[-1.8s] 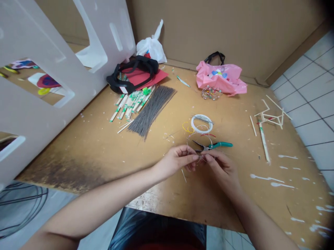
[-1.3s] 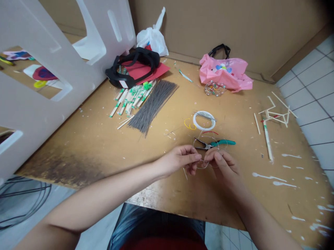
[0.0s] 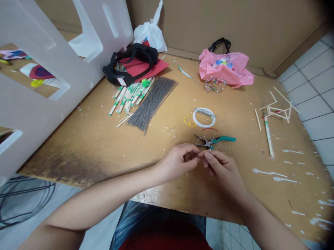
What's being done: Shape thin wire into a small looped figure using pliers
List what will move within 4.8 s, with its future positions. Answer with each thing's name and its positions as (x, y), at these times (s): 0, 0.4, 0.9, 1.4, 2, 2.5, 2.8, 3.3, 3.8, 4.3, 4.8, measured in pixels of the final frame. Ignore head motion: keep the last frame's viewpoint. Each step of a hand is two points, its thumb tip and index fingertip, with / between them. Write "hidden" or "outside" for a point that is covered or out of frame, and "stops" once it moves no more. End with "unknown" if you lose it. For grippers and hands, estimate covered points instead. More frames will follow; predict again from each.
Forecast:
thin silver wire piece: (204, 147) (205, 150) (203, 151) (197, 156) (195, 159) (196, 161) (197, 161) (197, 163) (196, 156) (194, 152) (197, 150)
left hand: (198, 159)/(202, 160) (194, 161)/(200, 161) (199, 154)/(200, 153) (196, 151)/(193, 156) (197, 146)/(194, 155) (196, 151)/(194, 154) (194, 151)/(193, 153) (193, 151)/(193, 154) (193, 147)/(193, 150) (194, 142)/(191, 144) (185, 132)/(180, 131)
right hand: (205, 153)/(200, 161) (208, 156)/(201, 160) (215, 146)/(209, 148) (214, 151)/(211, 148) (203, 153)/(201, 162) (205, 154)/(203, 166) (206, 152)/(204, 165) (206, 151)/(203, 161) (207, 149)/(204, 154) (197, 168)/(197, 150) (210, 146)/(206, 145)

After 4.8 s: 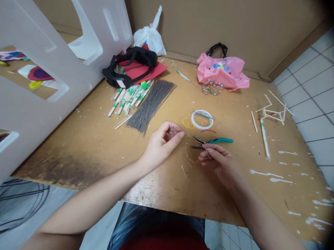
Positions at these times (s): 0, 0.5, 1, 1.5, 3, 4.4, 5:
thin silver wire piece: (195, 151) (197, 149) (195, 150) (194, 152) (175, 115) (190, 146) (189, 147)
left hand: (184, 134)/(179, 133) (189, 140)/(187, 148) (191, 145)/(189, 149) (187, 147)/(182, 157) (158, 108)/(163, 119) (183, 135)/(177, 145) (184, 134)/(180, 145)
right hand: (207, 148)/(204, 147) (205, 151)/(201, 146) (203, 149)/(199, 144) (205, 149)/(201, 144) (177, 133)/(176, 134) (204, 128)/(200, 129) (201, 131)/(196, 132)

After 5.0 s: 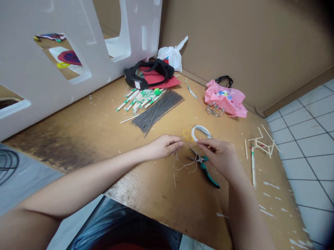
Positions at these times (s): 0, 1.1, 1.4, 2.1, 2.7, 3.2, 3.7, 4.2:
thin silver wire piece: (187, 156) (186, 157) (186, 154) (192, 148) (189, 146) (186, 152) (186, 151) (188, 147)
left hand: (185, 144)/(178, 153) (185, 145)/(176, 153) (184, 139)/(182, 149) (180, 137)/(177, 144) (182, 135)/(184, 133) (183, 139)/(181, 143) (184, 143)/(182, 147) (183, 149)/(188, 146)
right hand: (200, 145)/(195, 145) (199, 148)/(192, 146) (208, 140)/(204, 141) (200, 140)/(199, 146) (196, 143)/(196, 148) (197, 146)/(191, 147) (194, 149)/(191, 154) (194, 151)/(191, 154)

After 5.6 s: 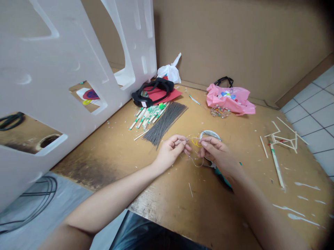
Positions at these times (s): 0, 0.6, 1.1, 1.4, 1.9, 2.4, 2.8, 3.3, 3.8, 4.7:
thin silver wire piece: (195, 149) (198, 152) (197, 158) (196, 160) (196, 157) (198, 156) (199, 157) (198, 159) stops
left hand: (189, 142)/(187, 143) (191, 147)/(190, 146) (193, 146)/(191, 151) (194, 148)/(192, 153) (194, 153)/(194, 153) (192, 149)/(189, 149) (192, 150)/(189, 152) (193, 150)/(195, 153) (191, 149)/(192, 150) (191, 150)/(191, 150)
right hand: (202, 142)/(199, 143) (204, 144)/(199, 145) (201, 149)/(197, 150) (199, 153)/(194, 155) (201, 153)/(195, 155) (204, 146)/(201, 149) (205, 147)/(202, 150) (200, 151)/(197, 152) (201, 151)/(199, 151) (201, 152)/(201, 152)

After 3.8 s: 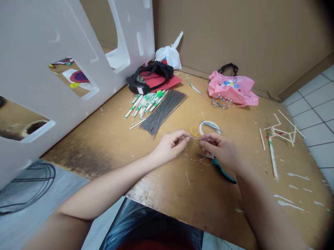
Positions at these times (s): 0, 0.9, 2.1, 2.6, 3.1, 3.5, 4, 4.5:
thin silver wire piece: (198, 150) (198, 151) (196, 152) (195, 150) (194, 150) (194, 151) (193, 148) (193, 161)
right hand: (201, 142)/(199, 142) (201, 143)/(201, 142) (202, 143)/(200, 143) (200, 142)/(198, 143) (199, 143)/(195, 141) (199, 144)/(195, 143) (196, 143)/(194, 143) (215, 167)/(216, 149)

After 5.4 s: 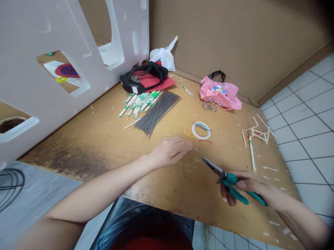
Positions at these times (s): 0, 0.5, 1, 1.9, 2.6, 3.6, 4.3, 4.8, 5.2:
thin silver wire piece: (192, 156) (191, 157) (191, 157) (190, 162) (189, 148) (193, 146) (189, 142) stops
green-handled needle-nose pliers: (226, 178) (221, 172) (222, 172) (217, 169) (194, 161) stops
left hand: (189, 149)/(192, 148) (188, 151)/(193, 151) (188, 151)/(193, 151) (189, 148)/(190, 152) (185, 142)/(186, 143) (182, 134)/(182, 135) (185, 136)/(186, 138) (183, 140)/(185, 140) (179, 144)/(184, 143)
right hand: (236, 185)/(221, 187) (228, 176)/(215, 181) (228, 175)/(213, 180) (218, 177)/(214, 177) (212, 157)/(209, 156) (207, 156)/(204, 153) (195, 136)/(194, 137) (190, 140)/(190, 141) (189, 141)/(189, 143)

